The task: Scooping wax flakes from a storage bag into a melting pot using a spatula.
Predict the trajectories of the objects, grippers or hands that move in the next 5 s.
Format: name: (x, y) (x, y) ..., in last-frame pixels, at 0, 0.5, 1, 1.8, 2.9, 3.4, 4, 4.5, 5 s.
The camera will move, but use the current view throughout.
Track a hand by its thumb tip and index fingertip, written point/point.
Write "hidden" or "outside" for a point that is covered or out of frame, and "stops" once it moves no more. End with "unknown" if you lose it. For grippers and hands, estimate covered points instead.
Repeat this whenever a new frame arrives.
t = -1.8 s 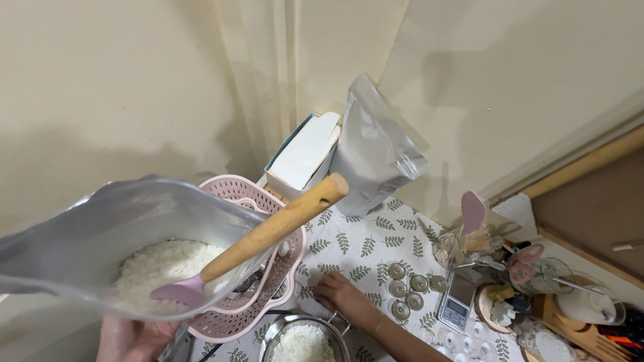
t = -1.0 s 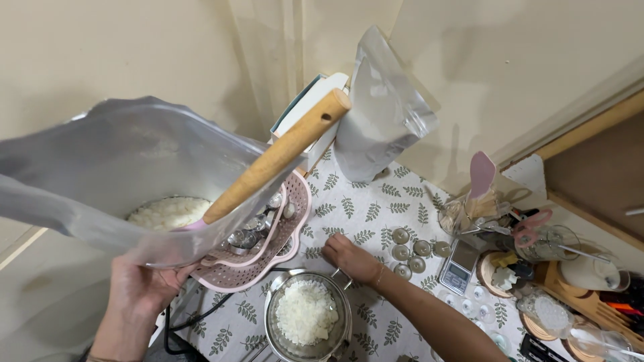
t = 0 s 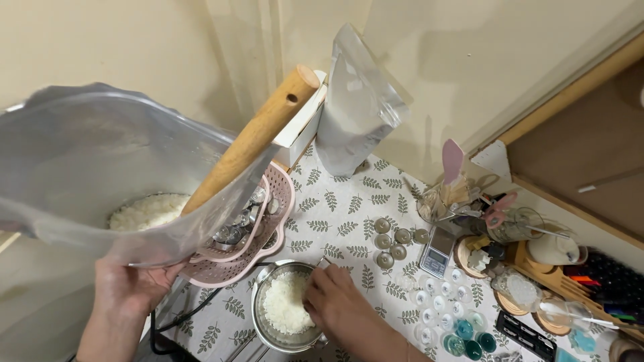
open silver bag of wax flakes: (123, 179) (119, 194) (107, 197) (106, 200) (172, 290) (174, 272) (196, 250) (200, 258) (209, 252)
pink spatula with wooden handle: (241, 149) (224, 176) (219, 181) (226, 196) outside outside outside (167, 356) outside
left hand: (139, 236)/(162, 229) (138, 250)/(163, 235) (132, 251)/(162, 238) (128, 254)/(157, 240) (126, 229)/(172, 222) (125, 226)/(170, 220) (113, 215)/(157, 214) (107, 224)/(155, 223) (103, 221)/(156, 220)
right hand: (315, 309)/(307, 295) (327, 239)/(325, 236) (321, 238)/(323, 235) (321, 296)/(321, 289) outside outside outside outside outside

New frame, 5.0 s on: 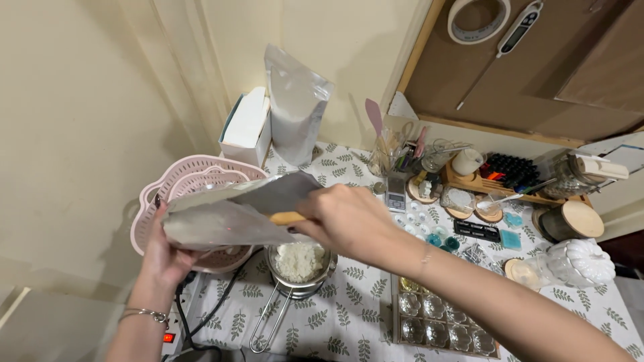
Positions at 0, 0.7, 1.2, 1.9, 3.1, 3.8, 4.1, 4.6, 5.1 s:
open silver bag of wax flakes: (240, 214) (236, 216) (236, 217) (228, 220) (212, 238) (213, 237) (211, 233) (201, 233) (197, 232)
pink spatula with wooden handle: (282, 218) (327, 213) (339, 212) (347, 213) (339, 230) (343, 231) (350, 229) (369, 232) (371, 247)
left hand: (161, 204)/(192, 204) (162, 203)/(189, 208) (156, 209)/(183, 212) (144, 213)/(166, 215) (125, 228)/(142, 230) (126, 226)/(146, 227) (125, 225)/(144, 225) (114, 225)/(134, 224) (100, 228)/(120, 227)
right hand: (297, 226)/(308, 221) (363, 228)/(361, 211) (379, 225)/(373, 206) (384, 227)/(377, 207) (367, 243)/(361, 229) (376, 244)/(370, 230) (385, 244)/(380, 228) (412, 251)/(408, 235) (404, 263)/(402, 251)

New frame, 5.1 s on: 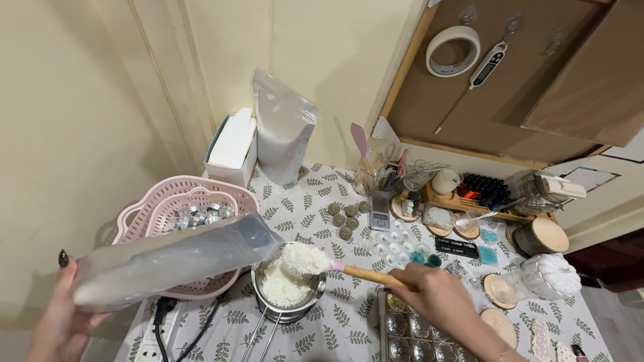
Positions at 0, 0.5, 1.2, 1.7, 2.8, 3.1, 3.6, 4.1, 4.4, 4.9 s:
open silver bag of wax flakes: (176, 261) (179, 262) (188, 255) (211, 264) (207, 248) (194, 256) (195, 257) (187, 257) stops
pink spatula with wooden handle: (357, 273) (339, 277) (318, 245) (264, 247) (284, 245) (305, 250) (312, 251) (317, 251) stops
left hand: (68, 263)/(90, 260) (68, 266)/(91, 265) (86, 257)/(112, 256) (117, 252)/(138, 252) (113, 243)/(137, 247) (103, 248)/(127, 255) (108, 249)/(130, 256) (98, 250)/(121, 256) stops
right hand: (390, 287)/(388, 275) (376, 304)/(373, 279) (358, 258)/(354, 238) (286, 252)/(288, 251) (320, 250)/(310, 239) (347, 257)/(337, 241) (355, 259)/(345, 241) (363, 260)/(351, 243) stops

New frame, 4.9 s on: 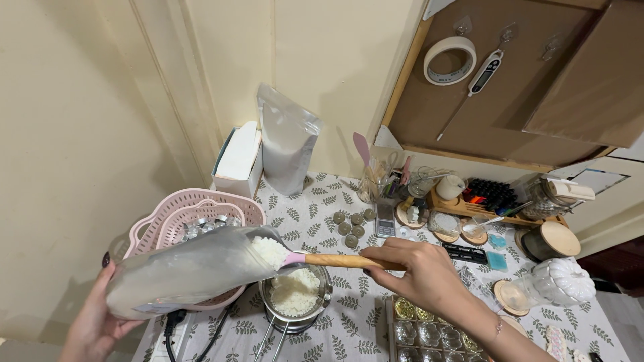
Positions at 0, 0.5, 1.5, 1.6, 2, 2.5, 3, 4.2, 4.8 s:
open silver bag of wax flakes: (194, 271) (192, 272) (179, 268) (177, 269) (172, 265) (170, 264) (171, 267) (218, 259) (215, 253)
pink spatula with wooden handle: (327, 259) (327, 259) (341, 255) (347, 258) (375, 265) (352, 292) (347, 288) (272, 251) (282, 254)
left hand: (110, 265)/(131, 271) (109, 264)/(130, 272) (95, 265)/(116, 271) (92, 263)/(112, 268) (81, 262)/(99, 266) (74, 266)/(96, 269) (72, 272)/(97, 272) (138, 251)/(161, 257) (131, 242)/(155, 250)
right hand: (373, 271)/(361, 253) (373, 271)/(362, 253) (393, 270)/(382, 250) (401, 271)/(390, 252) (424, 282)/(419, 262) (392, 308)/(384, 294) (389, 318)/(382, 295) (286, 261)/(292, 261) (290, 259)/(286, 249)

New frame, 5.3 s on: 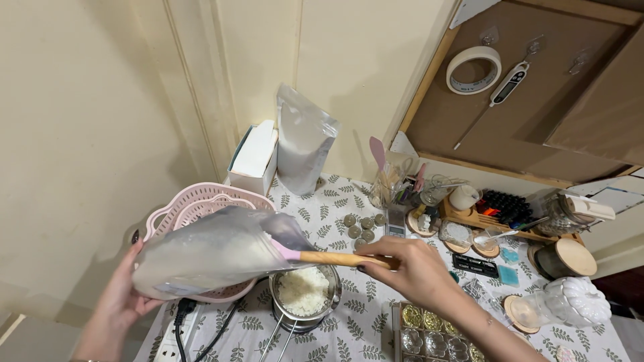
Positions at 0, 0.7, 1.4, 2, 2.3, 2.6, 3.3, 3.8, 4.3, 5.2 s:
open silver bag of wax flakes: (216, 252) (211, 252) (213, 252) (207, 258) (207, 258) (205, 258) (197, 256) (186, 253) (187, 256) (199, 252)
pink spatula with wooden handle: (322, 257) (341, 255) (343, 255) (341, 258) (343, 258) (344, 259) (362, 263) (390, 280) (359, 299) (392, 255)
left hand: (139, 243)/(159, 256) (135, 246)/(156, 260) (136, 245)/(154, 258) (132, 248)/(150, 258) (131, 248)/(149, 258) (131, 248)/(148, 256) (120, 248)/(137, 260) (100, 249)/(122, 258) (97, 253)/(118, 259) (114, 246)/(131, 253)
right hand: (366, 267)/(357, 250) (387, 267)/(380, 251) (390, 268)/(382, 250) (388, 270)/(381, 253) (390, 270)/(384, 254) (392, 272)/(384, 256) (418, 279)/(410, 261) (438, 301)/(433, 283) (396, 323)/(392, 306) (447, 289)/(445, 267)

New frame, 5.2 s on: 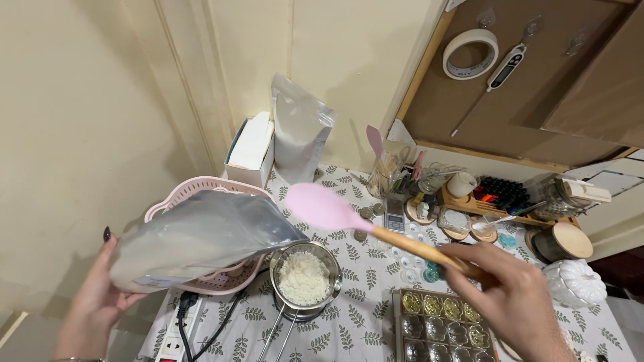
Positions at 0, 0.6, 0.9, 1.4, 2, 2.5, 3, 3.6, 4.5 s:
open silver bag of wax flakes: (199, 241) (227, 241) (236, 244) (235, 251) (226, 241) (210, 248) (211, 248) (201, 247) (202, 248)
pink spatula with wooden handle: (390, 237) (335, 226) (305, 245) (288, 247) (293, 237) (317, 245) (334, 249) (343, 246) (346, 246)
left hand: (113, 237)/(131, 244) (137, 229)/(158, 241) (151, 227)/(171, 236) (154, 228)/(173, 233) (143, 231)/(166, 237) (131, 238)/(156, 248) (135, 234)/(157, 247) (123, 234)/(140, 242) (124, 231)/(139, 239)
right hand: (445, 268)/(443, 247) (377, 221)/(366, 207) (324, 245)/(329, 240) (297, 259)/(303, 253) (317, 246)/(314, 232) (363, 256)/(355, 237) (381, 262)/(372, 244) (392, 259)/(384, 241) (397, 262)/(390, 244)

